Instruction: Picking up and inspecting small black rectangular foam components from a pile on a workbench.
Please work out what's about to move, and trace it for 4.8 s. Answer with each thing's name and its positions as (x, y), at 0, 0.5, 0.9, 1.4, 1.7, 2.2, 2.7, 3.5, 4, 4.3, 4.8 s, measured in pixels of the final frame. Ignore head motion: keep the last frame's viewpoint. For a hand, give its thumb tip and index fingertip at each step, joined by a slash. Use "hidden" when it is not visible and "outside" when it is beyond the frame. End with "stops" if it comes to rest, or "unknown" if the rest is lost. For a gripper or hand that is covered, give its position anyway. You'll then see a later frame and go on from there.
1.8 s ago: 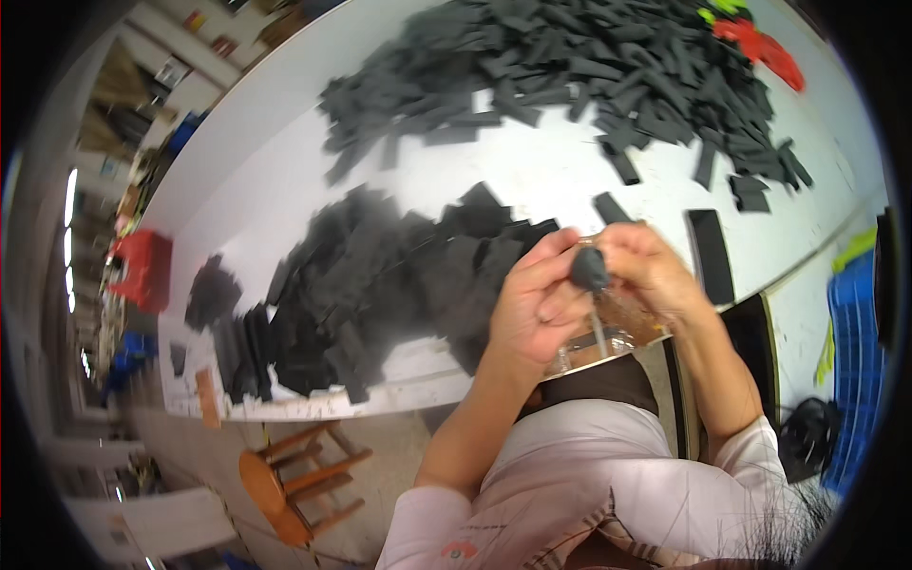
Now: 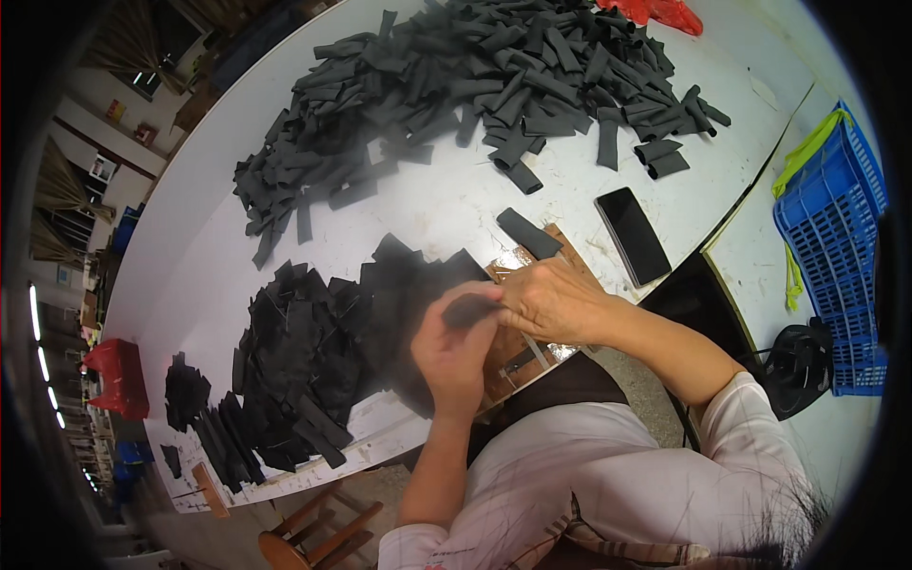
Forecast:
black fabric sleeve: (470, 309) (495, 303) (496, 312) (472, 325) (471, 321) hidden hidden hidden hidden hidden hidden
black fabric sleeve: hidden hidden hidden hidden hidden hidden hidden (422, 359) (446, 420) (452, 420) (435, 381)
left hand: (480, 310)/(479, 300) (508, 316)/(505, 298) (497, 317)/(502, 297) (413, 326)/(425, 317) (431, 317)/(435, 308) (457, 316)/(448, 298) (448, 308)/(444, 305) (391, 333)/(393, 329) (392, 401)/(406, 388) (416, 420)/(424, 407) (429, 384)/(423, 382)
right hand: (489, 323)/(515, 309) (494, 328)/(510, 321) (493, 328)/(502, 315) (498, 332)/(515, 322) (493, 337)/(509, 328) (532, 269)/(545, 294) (512, 337)/(526, 351) (466, 405)/(462, 380) (448, 411)/(456, 404) (451, 416)/(459, 404) (443, 391)/(437, 376)

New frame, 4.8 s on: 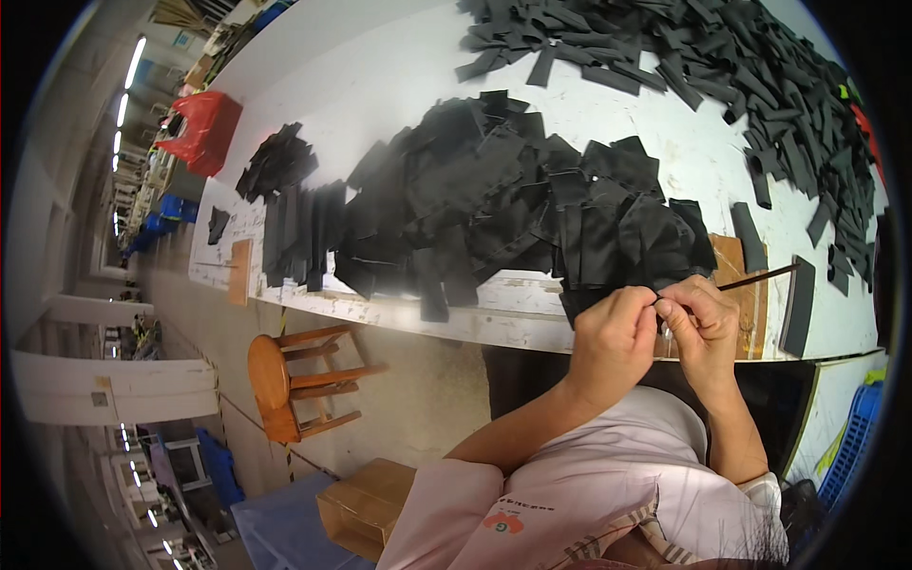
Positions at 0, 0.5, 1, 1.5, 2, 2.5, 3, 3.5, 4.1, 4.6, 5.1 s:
black fabric sleeve: (657, 302) (651, 313) (680, 389) (715, 304) (691, 240) (681, 265) (688, 267) (687, 266) (693, 268) (686, 278) (682, 285)
left hand: (645, 301)/(647, 295) (648, 320)/(650, 290) (687, 393)/(712, 353) (775, 293)/(782, 260) (735, 238)/(750, 210) (718, 256)/(732, 229) (745, 263)/(741, 258) (740, 263)/(746, 259) (753, 288)/(761, 276) (750, 284)/(764, 265) (758, 277)/(765, 264)
right hand: (656, 317)/(663, 299) (664, 313)/(665, 318) (718, 350)/(704, 349) (800, 285)/(792, 297) (761, 238)/(757, 259) (745, 254)/(739, 277) (756, 284)/(762, 269) (736, 287)/(746, 291) (726, 292)/(729, 294) stops

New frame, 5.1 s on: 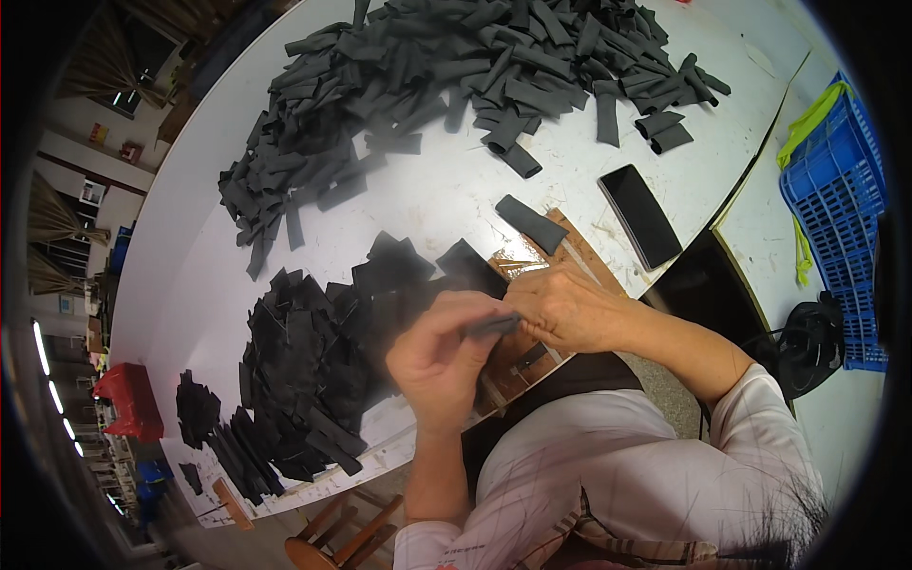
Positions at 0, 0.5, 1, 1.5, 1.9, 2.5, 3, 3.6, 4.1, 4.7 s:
black fabric sleeve: (492, 326) (469, 325) (463, 335) (548, 193) (595, 104) stops
black fabric sleeve: hidden hidden hidden hidden hidden (441, 365) (444, 383) (450, 384) (452, 385) (494, 371)
left hand: (488, 326)/(487, 307) (418, 346)/(424, 329) (412, 347)/(415, 334) (450, 327)/(427, 307) (419, 341)/(408, 333) (432, 387)/(423, 373) (411, 382)/(423, 376) (426, 377)/(417, 374) (436, 383)/(422, 364) (485, 380)/(475, 363)
right hand: (511, 326)/(522, 314) (516, 325)/(522, 312) (501, 332)/(522, 322) (512, 191)/(516, 190) (512, 375)/(515, 368) (447, 388)/(446, 375) (477, 375)/(458, 356) (454, 370)/(451, 361) (456, 379)/(464, 387) (502, 370)/(520, 361)

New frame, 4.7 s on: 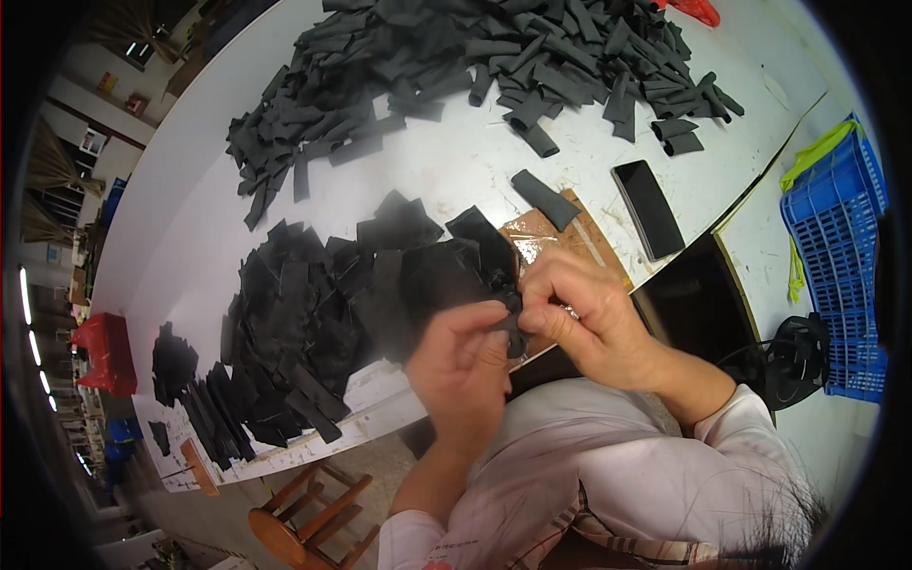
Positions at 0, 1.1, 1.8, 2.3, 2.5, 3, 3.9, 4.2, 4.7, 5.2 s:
black fabric sleeve: (512, 321) (507, 267) (510, 267) (517, 276) (498, 271) (478, 276) hidden hidden hidden hidden
black fabric sleeve: (479, 232) (479, 232) (479, 232) (479, 232) (479, 232) (479, 232) (485, 230) (495, 259) (454, 329) (477, 299)
left hand: (500, 331)/(492, 311) (497, 270)/(488, 246) (539, 273)/(528, 261) (524, 273)/(518, 252) (461, 273)/(467, 255) (421, 270)/(430, 260) (505, 258)/(489, 240) (478, 260)/(478, 251) (433, 356)/(423, 335) (450, 356)/(444, 344)
right hand: (523, 316)/(539, 312) (509, 251)/(525, 261) (515, 288)/(529, 275) (513, 289)/(531, 274) (514, 291)/(537, 271) (510, 289)/(540, 274) (565, 100)/(563, 133) (543, 294)/(545, 311) (472, 305)/(460, 309) (475, 314)/(463, 308)

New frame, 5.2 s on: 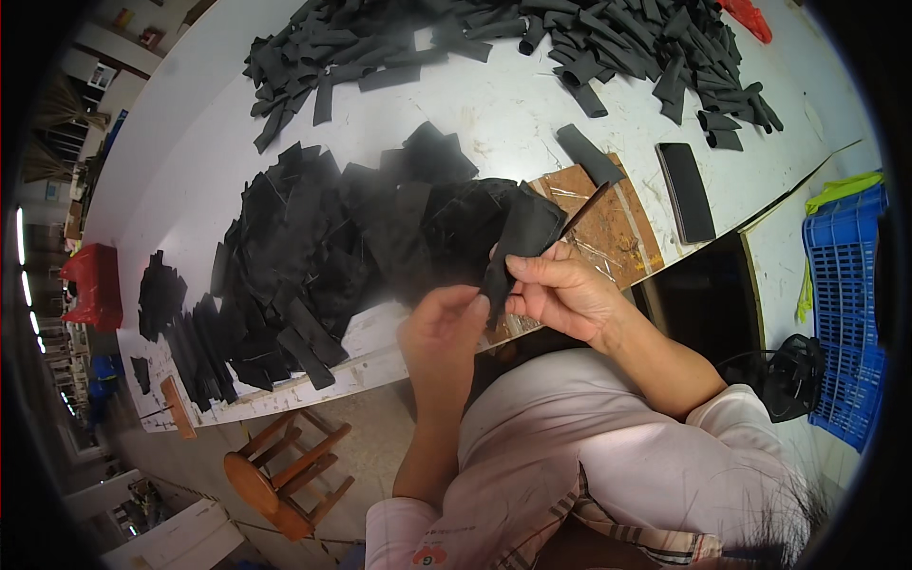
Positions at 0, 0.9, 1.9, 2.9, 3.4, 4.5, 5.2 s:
black fabric sleeve: (519, 245) (512, 263) (508, 283) (601, 263) (590, 241) (560, 222) (571, 219)
left hand: (481, 304)/(474, 290) (471, 307)/(471, 296) (504, 291)/(494, 266) (568, 227)/(577, 197) (560, 221)/(558, 179) (587, 217)/(576, 200) (579, 217)/(578, 192)
right hand: (516, 260)/(502, 252) (504, 311)/(516, 285) (526, 285)/(525, 287) (633, 206)/(632, 226) (572, 191)/(582, 215) (571, 235)/(579, 225) (570, 237)/(575, 227)

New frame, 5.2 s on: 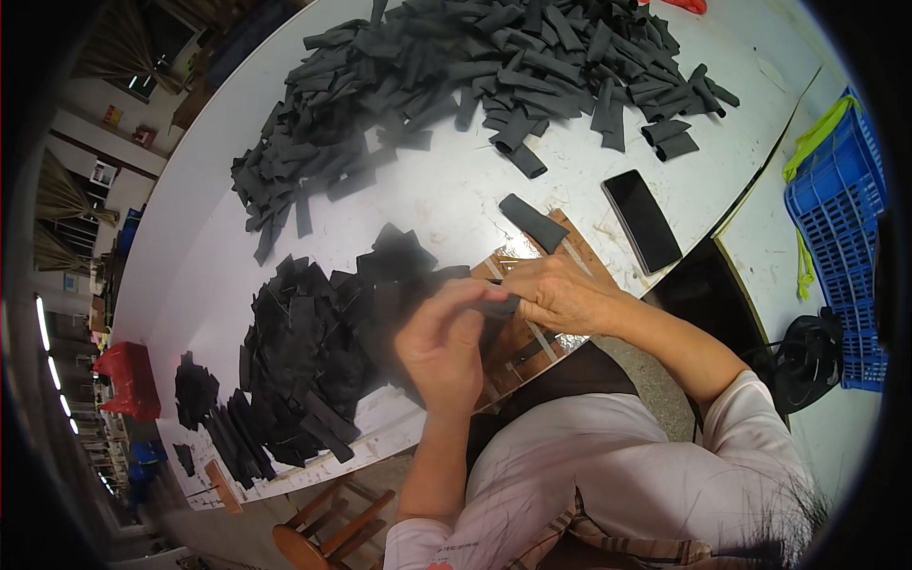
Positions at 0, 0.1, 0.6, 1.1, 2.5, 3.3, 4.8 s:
black fabric sleeve: (493, 306) (478, 313) (501, 304) (475, 316) hidden hidden hidden
black fabric sleeve: hidden hidden hidden hidden (429, 348) (442, 332) (448, 381)
left hand: (483, 313)/(480, 290) (452, 324)/(456, 295) (514, 304)/(507, 296) (435, 320)/(446, 306) (400, 384)/(402, 364) (420, 385)/(418, 372) (438, 390)/(427, 370)
right hand: (508, 315)/(515, 302) (502, 315)/(514, 301) (505, 322)/(517, 310) (502, 322)/(520, 311) (423, 329)/(416, 335) (428, 329)/(423, 337) (463, 371)/(459, 368)

